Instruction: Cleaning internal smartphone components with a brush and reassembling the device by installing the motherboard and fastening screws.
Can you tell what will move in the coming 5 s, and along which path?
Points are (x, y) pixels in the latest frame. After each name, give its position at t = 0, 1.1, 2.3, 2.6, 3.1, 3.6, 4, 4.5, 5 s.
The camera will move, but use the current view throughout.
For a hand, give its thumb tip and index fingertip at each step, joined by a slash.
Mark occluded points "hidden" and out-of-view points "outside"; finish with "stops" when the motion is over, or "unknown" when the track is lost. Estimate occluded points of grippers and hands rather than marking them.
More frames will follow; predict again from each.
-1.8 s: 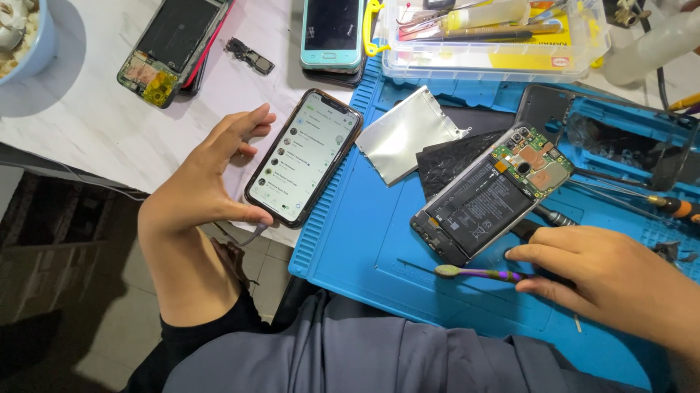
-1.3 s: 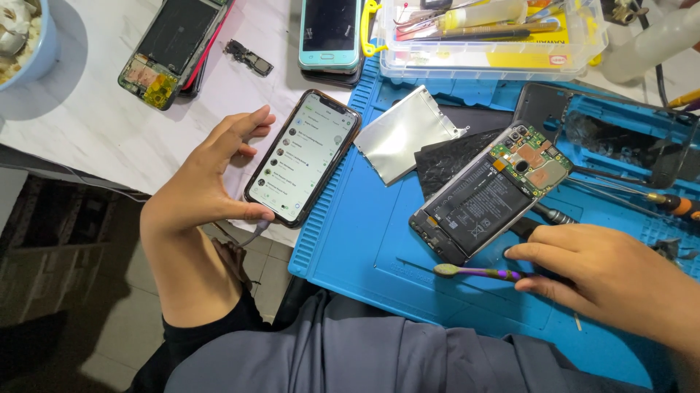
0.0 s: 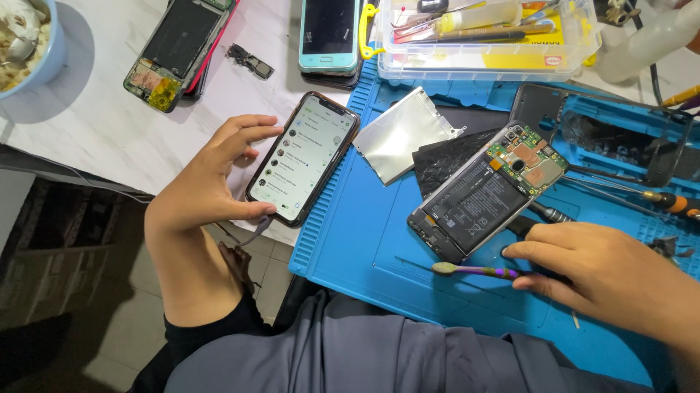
opened black smartphone with exposed battery: (487, 192) (487, 192) (505, 176) (537, 175) (562, 121) (535, 142) (577, 156) (591, 150) (602, 156)
green motherboard with copper shielding: (527, 158) (527, 158) (524, 155) (569, 136) (581, 134) (593, 132) (603, 130) (607, 133) (621, 142)
purple and green toothbrush: (495, 273) (506, 275) (604, 269) (617, 271) (677, 266) outside stops
smartphone in dark red case with charging cable: (303, 158) (314, 149) (270, 147) stops
left hand: (276, 210)/(284, 133) (329, 204)/(307, 112) (511, 235)/(548, 149) (543, 226)/(598, 92) (608, 112)/(632, 64) (545, 98)/(649, 135) (616, 203)/(650, 67) (617, 205)/(630, 61) (624, 199)/(638, 75)
right hand: (520, 287)/(507, 261) (522, 296)/(513, 262) (646, 315)/(652, 279) (665, 303)/(671, 283) outside (641, 147)/outside (667, 177)/(646, 94) (585, 237)/(611, 131) (678, 183)/(642, 142)

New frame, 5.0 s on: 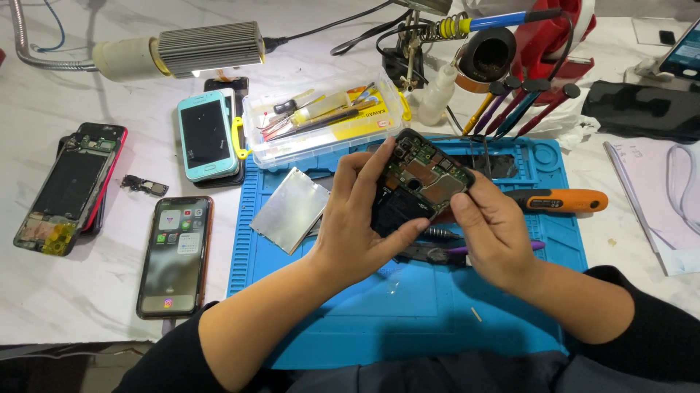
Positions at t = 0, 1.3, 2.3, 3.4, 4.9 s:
opened black smartphone with exposed battery: (413, 191) (435, 259) (409, 251) (413, 252) (410, 258)
green motherboard with copper shielding: (425, 176) (449, 233) (427, 213) (433, 289) (422, 212)
left hand: (424, 221)/(388, 141) (429, 253)/(433, 223) (392, 208)/(438, 198) (377, 225)/(444, 206) (385, 207)/(455, 218)
right hand: (457, 197)/(432, 174) (464, 217)/(452, 209) (449, 219)/(440, 185) (463, 322)/(443, 326) (450, 232)/(437, 203)

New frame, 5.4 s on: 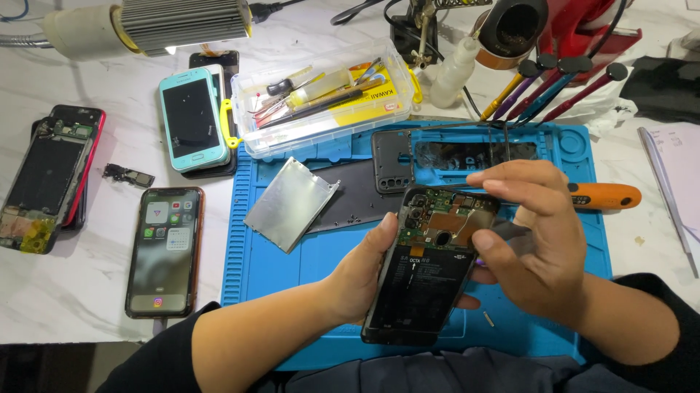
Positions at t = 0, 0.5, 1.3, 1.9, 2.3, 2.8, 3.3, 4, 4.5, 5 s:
opened black smartphone with exposed battery: (429, 265) (435, 272) (440, 277) (444, 280) (445, 277) (440, 280) (439, 281) (431, 265) stops
green motherboard with copper shielding: (446, 219) (457, 235) (466, 241) (469, 247) (470, 245) (458, 250) (458, 248) (445, 222) (444, 217) (435, 216)
left hand: (393, 215)/(479, 222) (417, 230)/(482, 227) (427, 226)/(488, 250) (453, 262)/(483, 239) (456, 269)/(474, 271) (454, 267)/(477, 250) (454, 264)/(480, 248) (423, 237)/(455, 224) stops
right hand: (485, 228)/(488, 192) (487, 212)/(473, 206) (466, 225)/(468, 226) (468, 242)/(465, 233) (456, 247)/(469, 240) (469, 232)/(465, 230) (476, 224)/(464, 230) (484, 201)/(462, 195) (473, 212)/(473, 221) (461, 220)/(468, 232)

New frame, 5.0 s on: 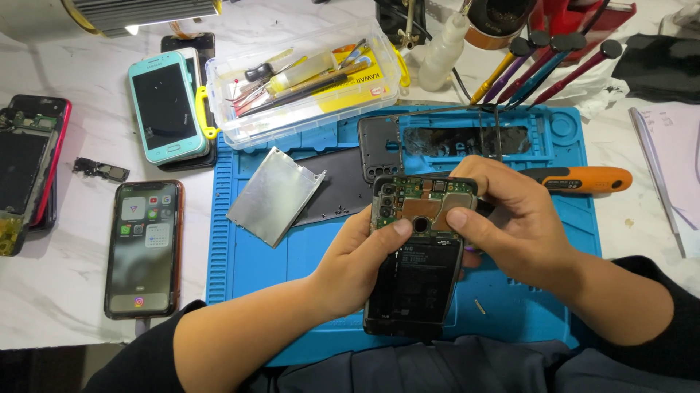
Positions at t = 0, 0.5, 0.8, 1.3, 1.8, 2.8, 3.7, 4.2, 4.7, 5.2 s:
opened black smartphone with exposed battery: (419, 257) (415, 256) (403, 243) (337, 171) (334, 171) (377, 197) (377, 196) (389, 205) (420, 249) (437, 258)
green motherboard with copper shielding: (423, 206) (419, 205) (403, 194) (314, 117) (314, 119) (367, 178) hidden hidden hidden hidden
black phone midframe with camera cutouts: (427, 145) (427, 145) (427, 145) (427, 145) (434, 150) (407, 186) (397, 195) (400, 208) (421, 259) (441, 267)
left hand: (407, 225)/(443, 208) (421, 233)/(439, 205) (406, 222)/(429, 192) (319, 130)/(351, 119) (282, 131)/(365, 121) (348, 193)/(333, 120) (336, 174)/(360, 117) (370, 194)/(400, 135) (434, 263)/(450, 228) (445, 272)/(463, 240)
right hand: (450, 210)/(458, 222) (445, 221)/(450, 220) (463, 201)/(453, 200) (432, 167)/(427, 145) (409, 192)/(386, 177) (405, 246)/(419, 213) (396, 253)/(389, 226) (401, 252)/(389, 242) (454, 249)/(455, 212) (481, 248)/(476, 238)

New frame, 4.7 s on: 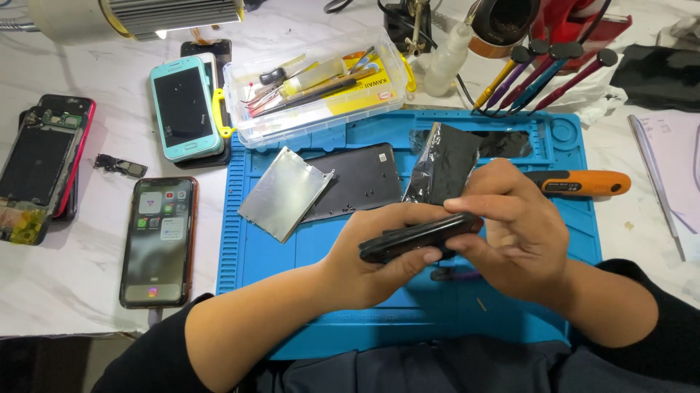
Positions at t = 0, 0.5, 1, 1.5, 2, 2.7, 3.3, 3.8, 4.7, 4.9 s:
opened black smartphone with exposed battery: (421, 238) (437, 246) (463, 204) (465, 226) (459, 263) (458, 239) (459, 225) (470, 198) (451, 130) (453, 133)
black phone midframe with camera cutouts: (421, 240) (439, 248) (464, 199) (467, 222) (460, 258) (459, 233) (459, 220) (471, 193) (452, 125) (456, 128)
left hand: (434, 250)/(449, 218) (445, 259)/(461, 230) (430, 226)/(451, 192) (436, 244)/(463, 209) (418, 203)/(426, 222) (424, 214)/(408, 227) (410, 206)/(396, 219) (426, 225)/(416, 230) (426, 225)/(425, 212) (425, 235)/(414, 224)
right hand: (453, 238)/(454, 203) (478, 237)/(473, 227) (513, 142)/(513, 138) (483, 157)/(487, 164) (450, 191)/(455, 201) (475, 168)/(470, 156) (489, 187)/(485, 226) (510, 161)/(479, 178) (495, 161)/(476, 197) (510, 173)/(487, 206)

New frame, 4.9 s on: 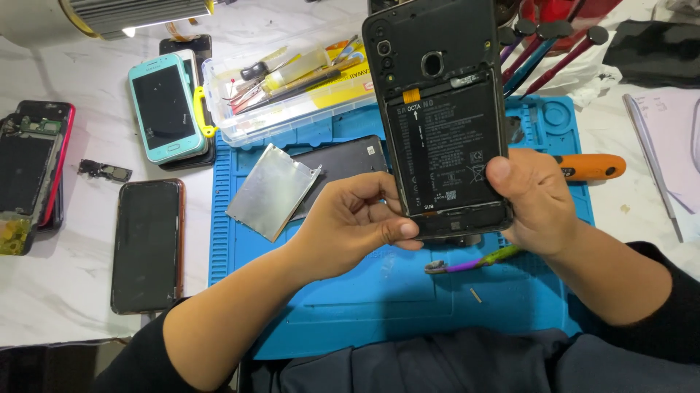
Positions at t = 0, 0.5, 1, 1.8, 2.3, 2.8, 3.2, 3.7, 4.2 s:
opened black smartphone with exposed battery: (440, 122) (450, 115) (422, 102) (397, 135) (401, 122) (406, 132) (328, 137) (286, 133) (276, 125)
black phone midframe with camera cutouts: (440, 118) (450, 110) (422, 98) (397, 131) (400, 117) (406, 128) (327, 133) (284, 129) (273, 121)
gray metal precision screwdriver: hidden hidden hidden hidden hidden hidden (412, 205) (448, 167) (413, 185)
left hand: (414, 230)/(403, 219) (419, 233)/(414, 216) (408, 216)/(411, 192) (425, 226)/(421, 227) (413, 211)/(412, 206) (403, 197)/(403, 185) (312, 125)/(325, 135) (255, 126)/(260, 93) (234, 115)/(236, 82)
right hand: (499, 162)/(478, 197) (496, 162)/(460, 174) (457, 218)/(462, 235) (431, 221)/(441, 239) (439, 196)/(441, 232) (444, 173)/(438, 208) (420, 209)/(418, 193) (434, 181)/(437, 161) (399, 193)/(404, 178)

